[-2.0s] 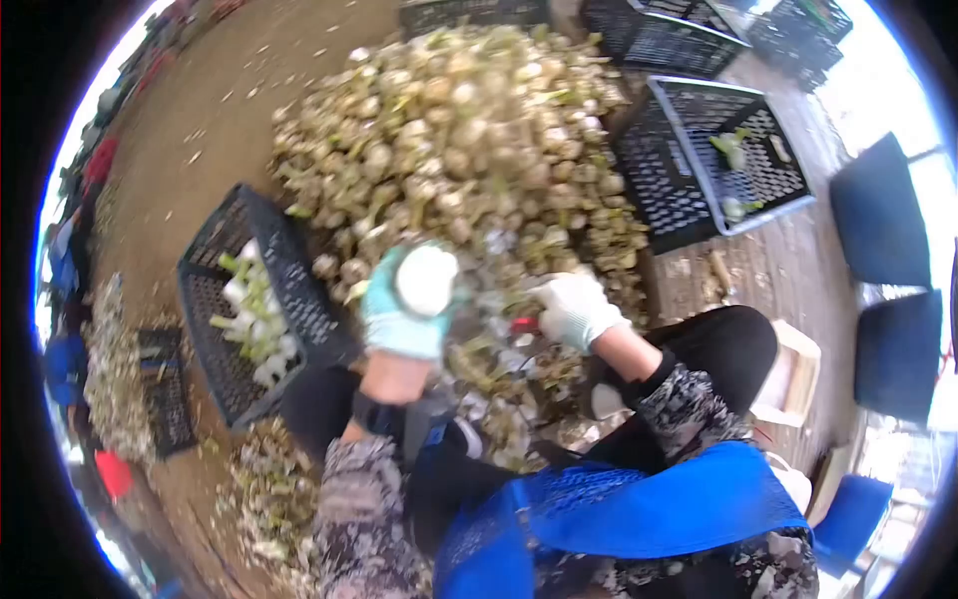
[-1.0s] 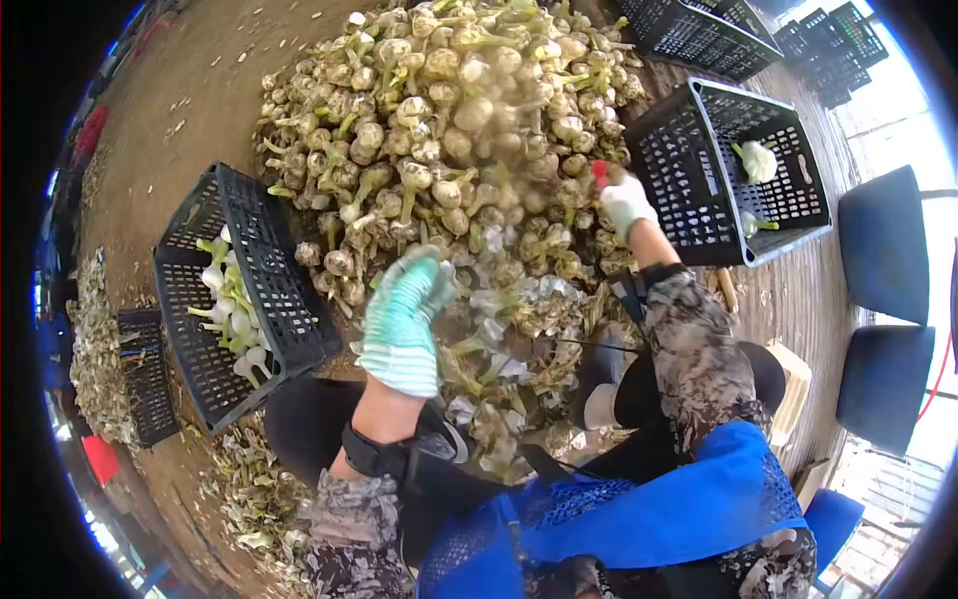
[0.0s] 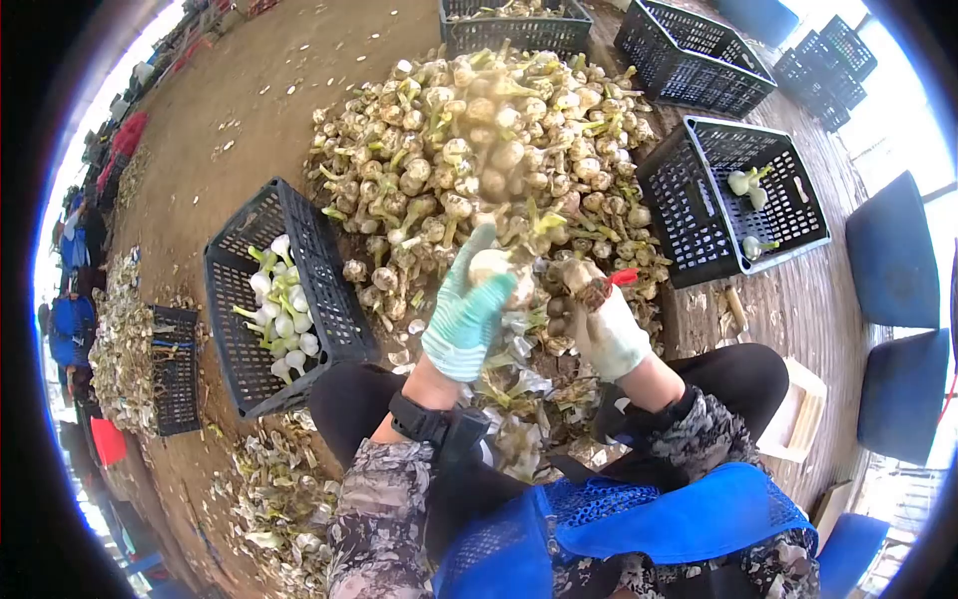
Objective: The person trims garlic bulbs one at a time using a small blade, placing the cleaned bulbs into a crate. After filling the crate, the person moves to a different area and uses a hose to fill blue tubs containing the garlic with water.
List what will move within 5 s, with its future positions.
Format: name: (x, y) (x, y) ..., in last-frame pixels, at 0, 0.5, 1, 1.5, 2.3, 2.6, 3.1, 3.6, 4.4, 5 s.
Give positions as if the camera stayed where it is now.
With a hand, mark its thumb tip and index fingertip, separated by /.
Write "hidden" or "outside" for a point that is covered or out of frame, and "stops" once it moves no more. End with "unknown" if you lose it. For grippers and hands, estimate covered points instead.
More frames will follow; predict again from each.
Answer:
small red-handled blade: (617, 279) (584, 303) (573, 295) (624, 262) (593, 274) (570, 310) (578, 279) (578, 300) (589, 279) (566, 275)
garlic bulb: (498, 276) (521, 285) (511, 286) (541, 279) (522, 304) (522, 301) (485, 314) (495, 314) (500, 305) (495, 305)
left hand: (510, 280)/(492, 231) (553, 325)/(505, 231) (475, 246)/(511, 261) (527, 296)/(516, 252) (540, 327)/(531, 265) (532, 321)/(519, 263) (466, 272)/(495, 270) (475, 257)/(497, 251) (492, 265)/(493, 247) (490, 280)/(491, 247)
right hand: (560, 283)/(555, 272) (553, 281)/(551, 271) (543, 293)/(534, 275) (605, 272)/(582, 268) (563, 291)/(556, 277) (574, 302)/(564, 287) (546, 302)/(550, 290) (539, 299)/(536, 299) (536, 296)/(536, 290) (542, 289)/(540, 285)

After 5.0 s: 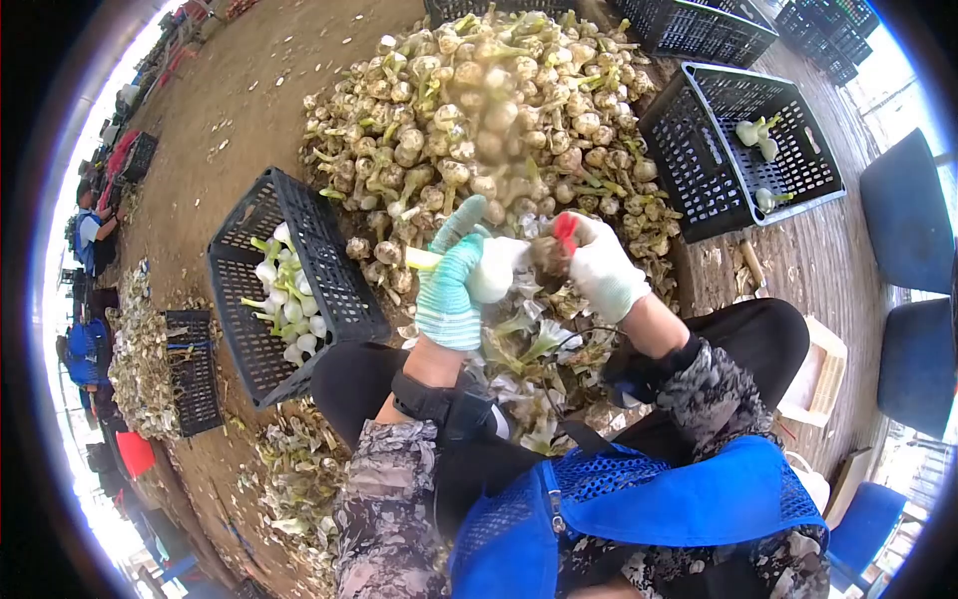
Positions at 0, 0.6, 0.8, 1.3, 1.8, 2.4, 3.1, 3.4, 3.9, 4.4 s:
small red-handled blade: (564, 231) (583, 243) (528, 305) (572, 225) (589, 188) (567, 238) (568, 257) (591, 213) (575, 292) (605, 235)
garlic bulb: (493, 268) (485, 263) (502, 275) (750, 132) (779, 188) stops
garlic bulb: hidden hidden hidden hidden (496, 222) (505, 242) (503, 246) (508, 246) (501, 264) (508, 248)
left hand: (480, 242)/(480, 207) (447, 223)/(469, 218) (477, 218)/(487, 212) (469, 234)/(472, 224) (477, 224)/(488, 210) (528, 273)/(487, 212) (487, 233)/(492, 215) (488, 233)/(478, 202) (517, 285)/(507, 226) (521, 273)/(502, 219)
right hand: (538, 248)/(538, 244) (556, 267)/(554, 255) (509, 275)/(508, 236) (572, 229)/(573, 210) (549, 203)/(524, 195) (524, 216)/(529, 210) (534, 261)/(527, 241) (553, 230)/(538, 247) (572, 278)/(565, 249) (555, 242)/(553, 236)

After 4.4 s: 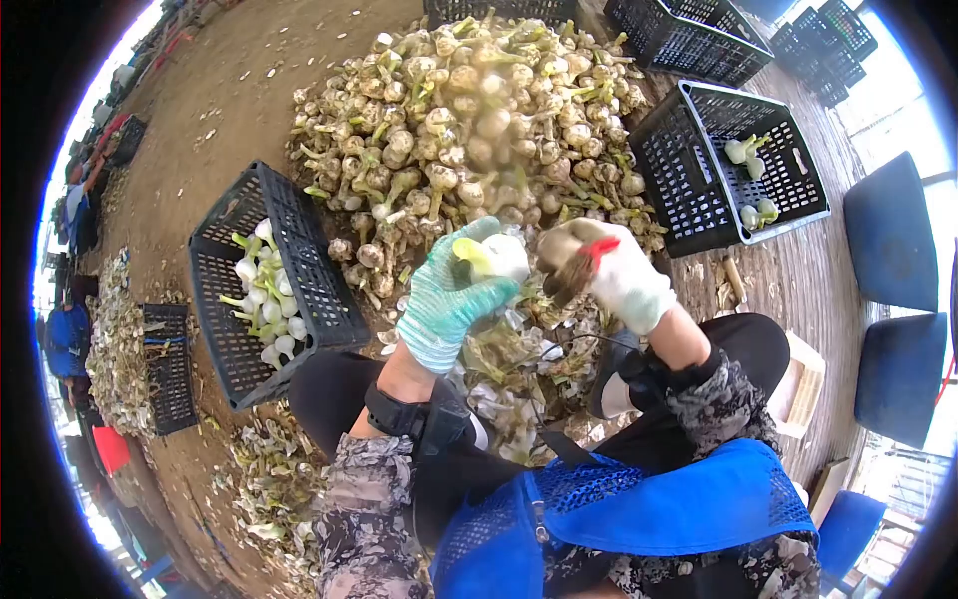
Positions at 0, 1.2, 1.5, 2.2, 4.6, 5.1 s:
small red-handled blade: (599, 250) (543, 289) (506, 312) (568, 270) (578, 206) (546, 327)
garlic bulb: (501, 259) (449, 286) (453, 297) hidden hidden hidden
garlic bulb: hidden hidden hidden hidden (483, 253) (465, 270)
left hand: (515, 285)/(497, 229) (415, 224)/(453, 246) (427, 233)/(455, 250) (301, 252)/(357, 234) (458, 252)/(473, 216) (486, 290)/(463, 227)
right hand: (549, 255)/(546, 248) (534, 294)/(533, 286) (494, 303)/(480, 284) (584, 274)/(589, 248) (542, 221)/(523, 217) (556, 321)/(545, 305)

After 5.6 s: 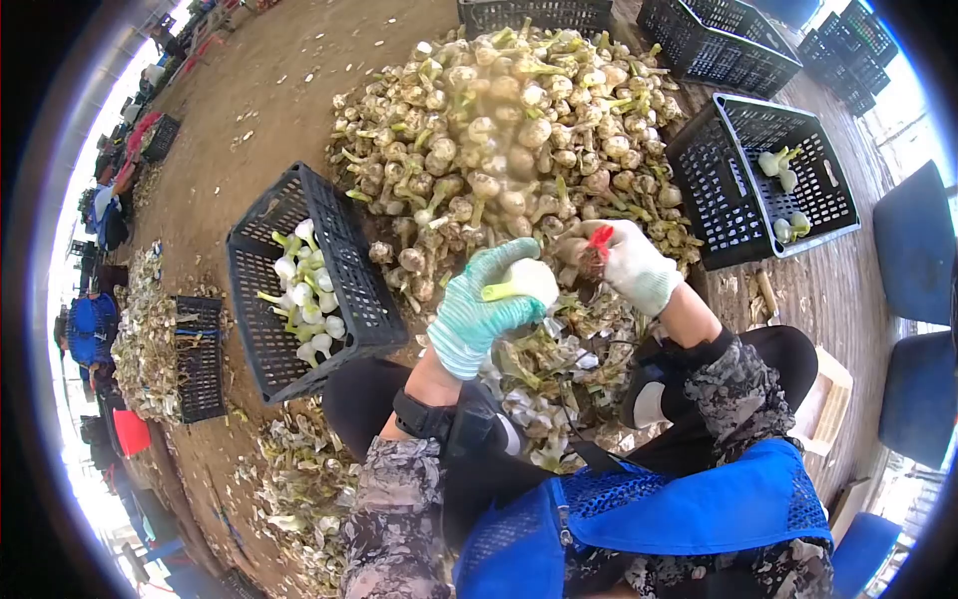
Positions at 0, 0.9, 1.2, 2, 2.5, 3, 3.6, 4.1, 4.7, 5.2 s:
small red-handled blade: (600, 238) (594, 263) (575, 290) (571, 292) (548, 292) (572, 267) (597, 231) (538, 305) (586, 234) (608, 217)
garlic bulb: (530, 285) (521, 277) (523, 273) (523, 276) (504, 286) (489, 302) (505, 275) (527, 288) (800, 221) (800, 221)
left hand: (540, 306)/(528, 251) (541, 303)/(525, 245) (546, 304)/(516, 240) (543, 291)/(521, 244) (519, 261)/(518, 234) (460, 277)/(475, 262) (467, 241)/(493, 252) (483, 243)/(498, 246) (455, 252)/(460, 245) (521, 263)/(497, 229)
right hand: (570, 247)/(561, 248) (548, 265)/(547, 267) (552, 278)/(557, 264) (559, 279)/(565, 270) (535, 282)/(538, 257) (543, 286)/(522, 298) (579, 245)/(564, 239) (510, 306)/(513, 259) (587, 240)/(588, 228) (548, 225)/(540, 215)

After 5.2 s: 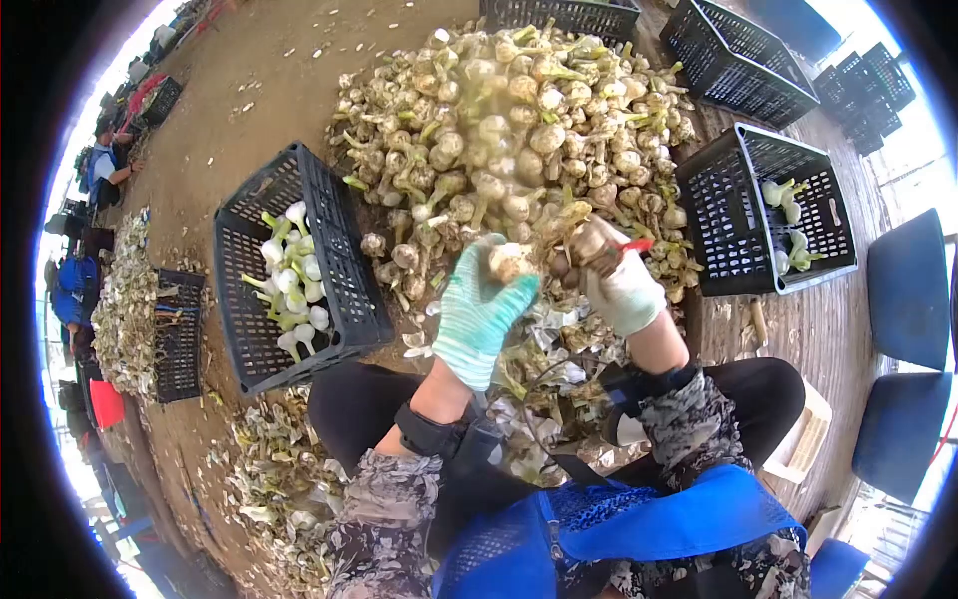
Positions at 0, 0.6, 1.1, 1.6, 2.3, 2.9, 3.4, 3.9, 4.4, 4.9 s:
small red-handled blade: (632, 246) (602, 273) (585, 273) (640, 268) (593, 309) (601, 291) (538, 348) (559, 343) (565, 345) (556, 305)
garlic bulb: (510, 262) (524, 277) (506, 265) (508, 313) (524, 300) (521, 288) (494, 308) (490, 315) (460, 297) (464, 294)
left hand: (534, 283)/(511, 243) (544, 301)/(509, 244) (508, 267)/(490, 239) (461, 278)/(551, 269) (548, 331)/(533, 258) (540, 320)/(519, 245) (477, 273)/(487, 248) (484, 271)/(500, 260) (440, 260)/(469, 254) (440, 260)/(462, 250)
right hand: (570, 247)/(558, 234) (560, 287)/(557, 255) (550, 276)/(531, 266) (599, 290)/(574, 272) (594, 302)/(586, 279) (572, 291)/(561, 261) (546, 321)/(538, 310) (539, 311)/(513, 272) (543, 336)/(531, 297) (528, 291)/(518, 271)

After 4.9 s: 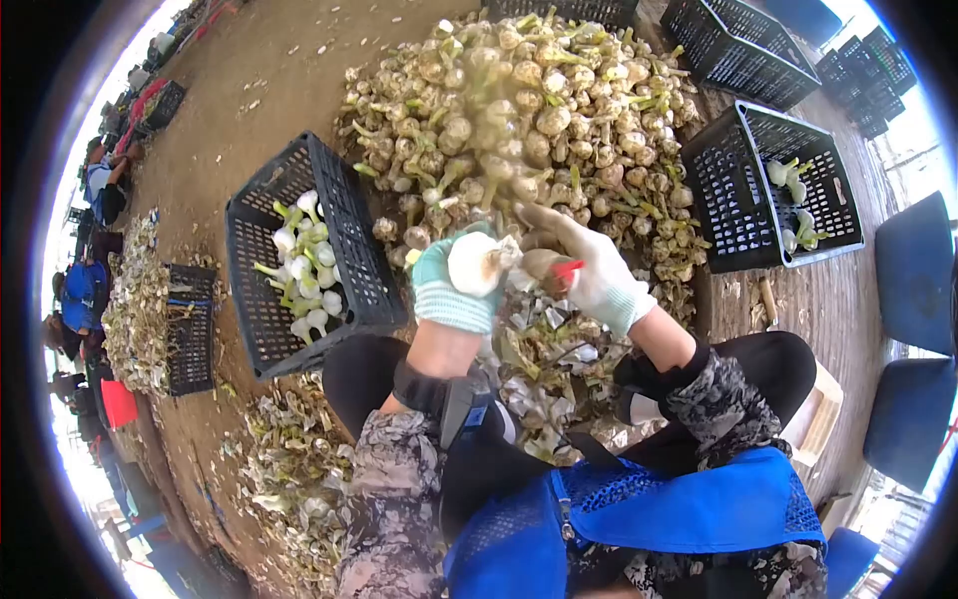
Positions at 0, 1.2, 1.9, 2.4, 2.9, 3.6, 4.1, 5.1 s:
small red-handled blade: (566, 271) (539, 153) (617, 293) (718, 296) (746, 272) (717, 277) (740, 262) (692, 279)
garlic bulb: (476, 264) (414, 234) (570, 234) hidden hidden hidden hidden hidden
garlic bulb: hidden hidden (604, 313) (716, 256) (658, 252) (669, 294) (669, 298) (632, 292)
left hand: (452, 233)/(473, 222) (383, 220)/(405, 219) (555, 181)/(575, 201) (710, 245)/(679, 232) (641, 230)/(658, 242) (697, 327)/(672, 248) (695, 347)/(652, 247) (658, 308)/(611, 251)
right hand: (538, 257)/(528, 239) (555, 140)/(552, 118) (612, 310)/(595, 306) (725, 275)/(734, 221) (728, 262)/(711, 248) (690, 276)/(677, 264) (728, 283)/(698, 278) (664, 297)/(650, 292)

